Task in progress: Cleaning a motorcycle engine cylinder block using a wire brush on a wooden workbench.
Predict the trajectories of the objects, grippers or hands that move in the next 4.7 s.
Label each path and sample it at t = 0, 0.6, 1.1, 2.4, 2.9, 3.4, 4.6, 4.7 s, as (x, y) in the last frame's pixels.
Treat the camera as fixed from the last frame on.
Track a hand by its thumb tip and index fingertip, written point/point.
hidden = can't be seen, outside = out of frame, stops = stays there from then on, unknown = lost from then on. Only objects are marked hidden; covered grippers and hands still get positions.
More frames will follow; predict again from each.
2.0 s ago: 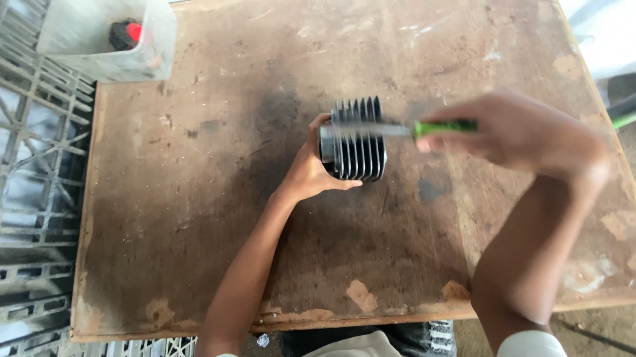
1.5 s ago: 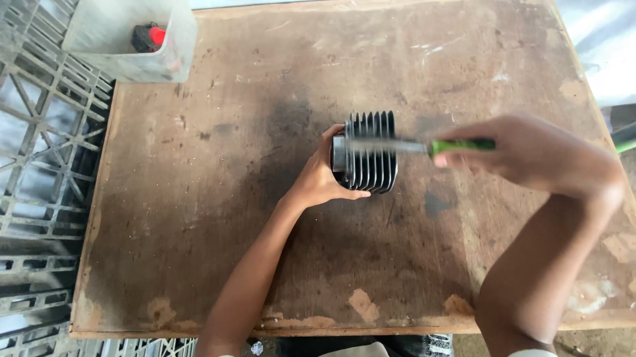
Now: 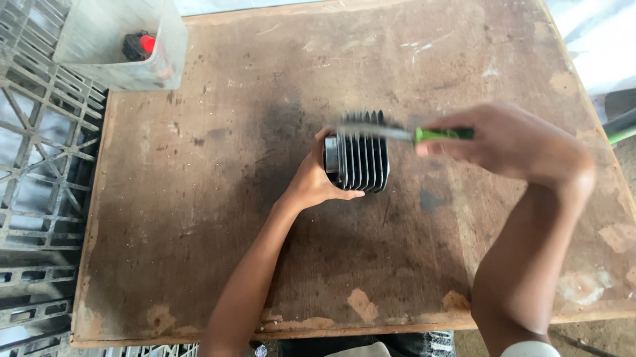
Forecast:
green-handled wire brush: (407, 135) (412, 138) (413, 165) (411, 146) (412, 143) (411, 149) (413, 142) (409, 140)
right hand: (426, 148)/(414, 139) (432, 151)/(422, 146) (439, 177)/(426, 168) (434, 157)/(417, 151) (434, 152)/(424, 155) (433, 160)/(420, 155) (437, 155)/(421, 149) (429, 156)/(414, 144)

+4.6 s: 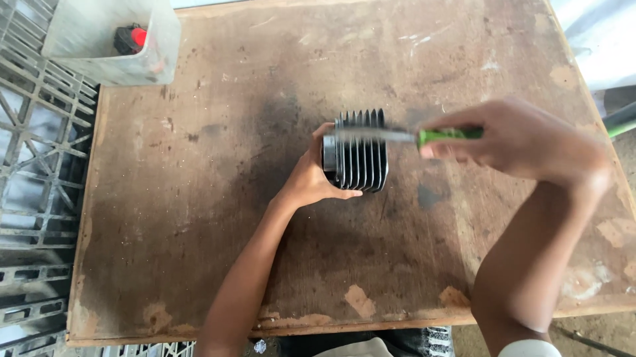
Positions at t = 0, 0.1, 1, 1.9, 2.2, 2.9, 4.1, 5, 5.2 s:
green-handled wire brush: (409, 137) (406, 134) (408, 139) (409, 147) (408, 147) (407, 137) (403, 152) (403, 139) (410, 160)
right hand: (434, 149)/(418, 143) (427, 150)/(411, 139) (433, 152)/(415, 140) (433, 165)/(408, 149) (435, 162)/(405, 144) (432, 152)/(407, 131) (432, 169)/(404, 151) (430, 156)/(402, 136) (438, 171)/(406, 155)

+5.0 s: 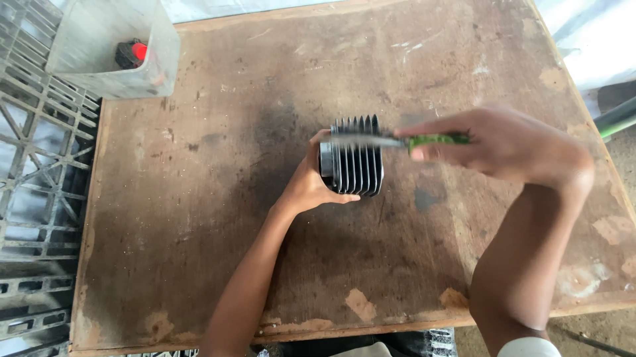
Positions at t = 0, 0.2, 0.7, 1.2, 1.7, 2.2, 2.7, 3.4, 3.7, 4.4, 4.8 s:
green-handled wire brush: (399, 143) (407, 163) (401, 141) (404, 161) (395, 125) (401, 157) (403, 135) (404, 145) (407, 160) (404, 149) (402, 140)
right hand: (426, 159)/(399, 140) (434, 173)/(403, 158) (423, 156)/(399, 138) (431, 175)/(404, 158) (413, 142)/(401, 122) (426, 172)/(399, 158) (425, 152)/(400, 131) (428, 158)/(400, 135) (435, 172)/(404, 154) (426, 163)/(404, 145) (422, 155)/(412, 145)

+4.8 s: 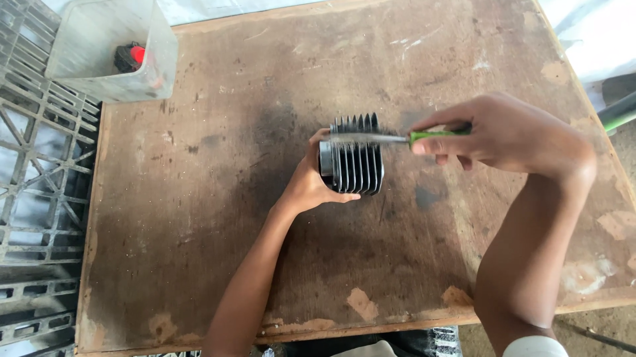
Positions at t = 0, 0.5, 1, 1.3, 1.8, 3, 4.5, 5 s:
green-handled wire brush: (400, 139) (403, 156) (400, 132) (398, 131) (398, 143) stops
right hand: (421, 153)/(411, 143) (427, 173)/(411, 155) (416, 148)/(411, 134) (418, 145)/(408, 133) (421, 158)/(403, 147) (425, 159)/(412, 149) (424, 165)/(405, 148) (421, 159)/(407, 145)

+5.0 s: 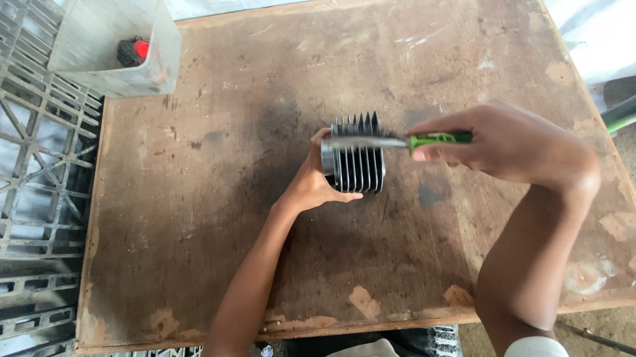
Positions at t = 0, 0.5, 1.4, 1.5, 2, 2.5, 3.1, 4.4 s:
left hand: (355, 199)/(332, 130) (353, 198)/(330, 128) (352, 199)/(330, 129) (353, 200)/(330, 128) (354, 198)/(330, 128) (354, 199)/(327, 136) (357, 195)/(329, 136) (331, 170)/(328, 149)
right hand: (423, 157)/(409, 143) (425, 169)/(407, 159) (422, 158)/(404, 142) (424, 163)/(402, 145) (427, 161)/(407, 150) (423, 159)/(404, 138) (425, 162)/(406, 143) (425, 155)/(408, 137)

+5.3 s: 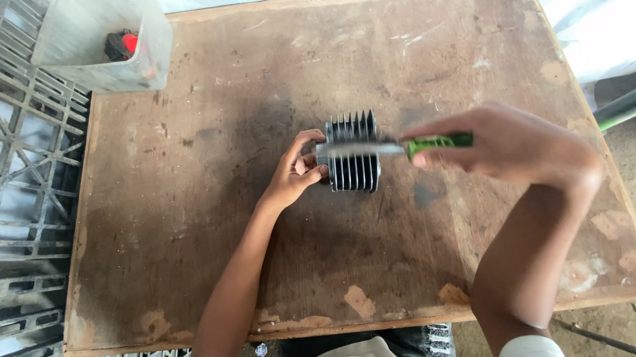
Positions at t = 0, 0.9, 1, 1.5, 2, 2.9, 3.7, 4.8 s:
green-handled wire brush: (399, 149) (401, 156) (401, 160) (396, 143) (399, 158) (400, 163) (391, 142) (395, 155)
left hand: (327, 174)/(325, 139) (329, 174)/(326, 142) (325, 178)/(324, 142) (328, 172)/(323, 139) (326, 176)/(318, 123) (329, 172)/(324, 120) stops

